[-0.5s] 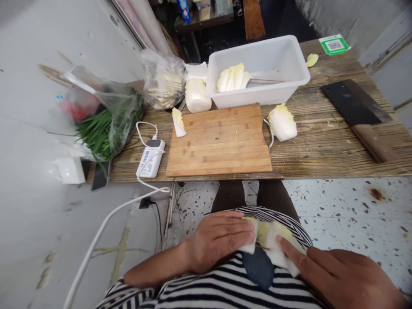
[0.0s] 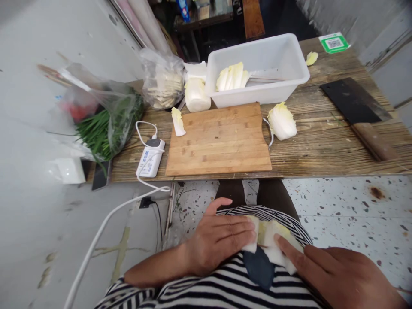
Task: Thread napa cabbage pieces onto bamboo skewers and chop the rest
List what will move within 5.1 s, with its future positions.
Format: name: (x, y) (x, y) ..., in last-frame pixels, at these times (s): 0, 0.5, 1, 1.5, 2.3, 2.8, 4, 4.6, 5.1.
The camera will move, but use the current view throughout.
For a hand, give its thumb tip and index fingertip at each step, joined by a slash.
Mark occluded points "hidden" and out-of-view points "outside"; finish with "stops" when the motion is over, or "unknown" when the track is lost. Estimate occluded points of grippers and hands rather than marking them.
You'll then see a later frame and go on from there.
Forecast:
skewer of napa cabbage pieces: (270, 239) (268, 239) (267, 187) (229, 152) (229, 137) (247, 144) (252, 149) (248, 127) (249, 146)
left hand: (245, 241)/(256, 239) (247, 241)/(259, 240) (231, 198)/(220, 170) (213, 152)/(227, 145) (221, 138)/(227, 135) (239, 148)/(241, 138) (242, 149)/(247, 143) (247, 138)/(226, 118) (224, 138)/(241, 135)
right hand: (309, 273)/(277, 240) (306, 267)/(275, 240) (293, 210)/(284, 195) (260, 194)/(250, 183) (229, 181)/(225, 181) (253, 154)/(260, 135) (264, 148)/(256, 141) (260, 155)/(258, 149) (277, 168)/(275, 166)

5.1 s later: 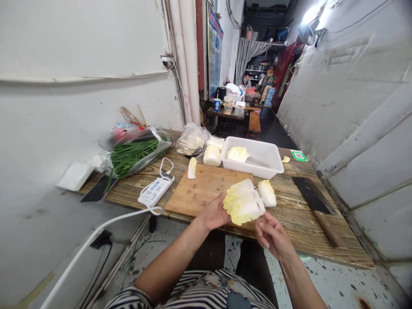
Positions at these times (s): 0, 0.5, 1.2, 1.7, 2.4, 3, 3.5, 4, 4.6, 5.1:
skewer of napa cabbage pieces: (243, 202) (245, 208) (235, 189) (238, 193) (239, 199) (247, 208) (243, 209) (245, 208) (242, 199) (240, 199)
left hand: (229, 191)/(239, 193) (243, 203)/(243, 195) (230, 186)/(233, 182) (235, 199)/(237, 199) (236, 202)/(236, 202) (241, 207)/(240, 208) (246, 206)/(243, 202) (245, 203)/(244, 201) (236, 202)/(238, 200) (237, 206)/(238, 205)
right hand: (260, 222)/(259, 222) (246, 214)/(246, 216) (257, 212)/(250, 211) (238, 219)/(235, 220) (235, 222)/(231, 228) (251, 214)/(249, 211) (248, 219)/(245, 212) (250, 215)/(251, 212) (245, 230)/(239, 232) (238, 232)/(231, 231)

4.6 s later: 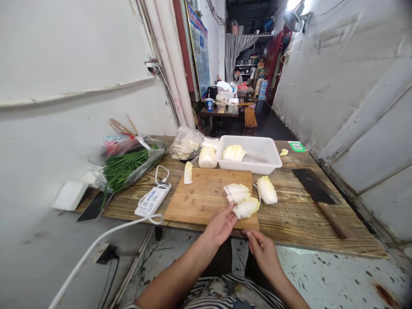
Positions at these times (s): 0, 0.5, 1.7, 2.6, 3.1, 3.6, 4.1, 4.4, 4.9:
skewer of napa cabbage pieces: (241, 200) (239, 200) (257, 156) (235, 151) stops
baby napa cabbage head: (267, 190) (267, 190) (267, 190) (267, 190) (267, 190) (267, 190) (268, 189) (249, 197) (232, 203)
left hand: (235, 204)/(237, 202) (236, 208)/(237, 207) (215, 205)/(217, 204) (215, 207)/(218, 207) (211, 201)/(208, 214) unknown
right hand: (247, 234)/(241, 235) (239, 236)/(233, 235) (283, 178)/(274, 180) (250, 159)/(250, 157) unknown

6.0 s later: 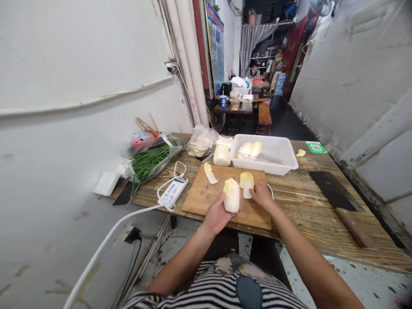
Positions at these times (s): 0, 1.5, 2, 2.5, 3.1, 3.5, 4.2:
baby napa cabbage head: (231, 195) (220, 192) (233, 192) (246, 191) (260, 189) (236, 195) (241, 194)
short cabbage leaf: hidden hidden hidden (228, 195) (221, 187) stops
left hand: (225, 193)/(230, 191) (216, 188)/(227, 188) (233, 200)/(232, 189) (225, 195)/(228, 188) (221, 190)/(218, 179) (236, 203)/(237, 192) (243, 211)/(239, 190)
right hand: (247, 185)/(248, 182) (227, 205)/(227, 199) (235, 205)/(239, 193) (246, 196)/(244, 193) (258, 195)/(268, 186) (241, 205)/(246, 194) (241, 205)/(244, 192)

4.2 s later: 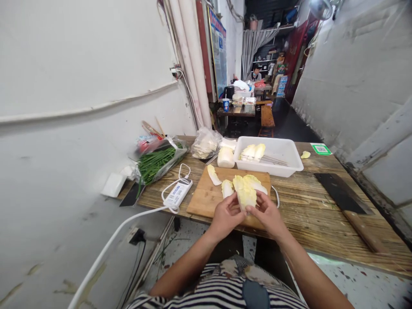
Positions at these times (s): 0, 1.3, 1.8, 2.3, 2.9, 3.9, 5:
baby napa cabbage head: (246, 195) (263, 212) (263, 213) (263, 211) (262, 211) (231, 203) (258, 218)
cleaver with wooden handle: (343, 202) (351, 199) (332, 216) (307, 240) (305, 233) (338, 211) (335, 200)
left hand: (249, 212)/(244, 192) (262, 219)/(262, 204) (265, 219)/(264, 205) (265, 217)/(264, 205) (265, 216)/(265, 205) (227, 194)/(234, 194) (253, 201)/(249, 191)
right hand: (246, 206)/(249, 193) (331, 208)/(336, 203) unknown

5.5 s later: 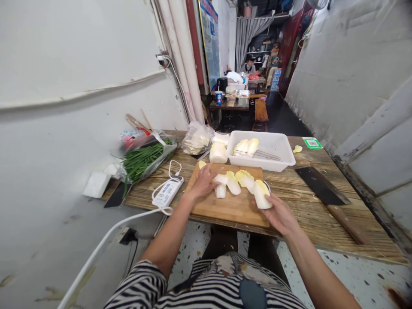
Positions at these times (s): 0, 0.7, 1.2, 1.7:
baby napa cabbage head: (261, 194) (240, 209) (240, 211) (244, 205)
left hand: (221, 183)/(222, 171) (239, 214)/(240, 200) (235, 213)/(242, 206) (242, 213)/(245, 195)
right hand: (265, 194)/(260, 190) (242, 225)/(244, 202) (248, 221)/(248, 201) (246, 213)/(244, 199)

